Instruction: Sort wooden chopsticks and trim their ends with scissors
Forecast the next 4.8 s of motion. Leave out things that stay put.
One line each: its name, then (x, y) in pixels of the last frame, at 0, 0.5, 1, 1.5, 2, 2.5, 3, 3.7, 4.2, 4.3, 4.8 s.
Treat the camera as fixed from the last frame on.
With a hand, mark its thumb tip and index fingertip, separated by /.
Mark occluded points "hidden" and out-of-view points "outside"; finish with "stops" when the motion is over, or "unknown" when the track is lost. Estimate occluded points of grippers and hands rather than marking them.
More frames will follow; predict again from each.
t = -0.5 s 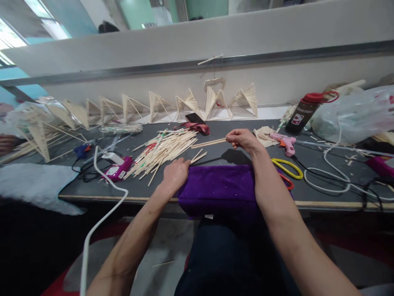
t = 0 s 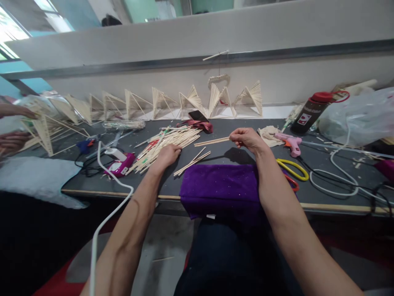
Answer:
pair of wooden chopsticks: (213, 141) (213, 142) (213, 142) (219, 125) (218, 127) (213, 125) (214, 126) (212, 126) (221, 131) (227, 136) (234, 139)
single wooden chopstick: (191, 161) (191, 161) (194, 160) hidden hidden hidden hidden hidden hidden hidden (231, 138)
left hand: (180, 151)/(182, 153) (178, 149)/(181, 148) (192, 157)/(194, 156) (213, 144)/(215, 141) (228, 127)/(228, 127) (221, 124)/(223, 126) (221, 124)/(220, 129) (217, 124)/(216, 129) (226, 130)/(223, 134) (232, 135)/(230, 138) (238, 139)/(236, 141)
right hand: (231, 138)/(232, 138) (230, 138)/(232, 138) (230, 138)/(232, 138) (236, 129)/(238, 130) (235, 130)/(237, 131) (229, 136)/(230, 137) (228, 140)/(229, 143) (225, 144)/(229, 145) (233, 138)/(233, 141) (234, 130)/(231, 130) (235, 128)/(236, 131)

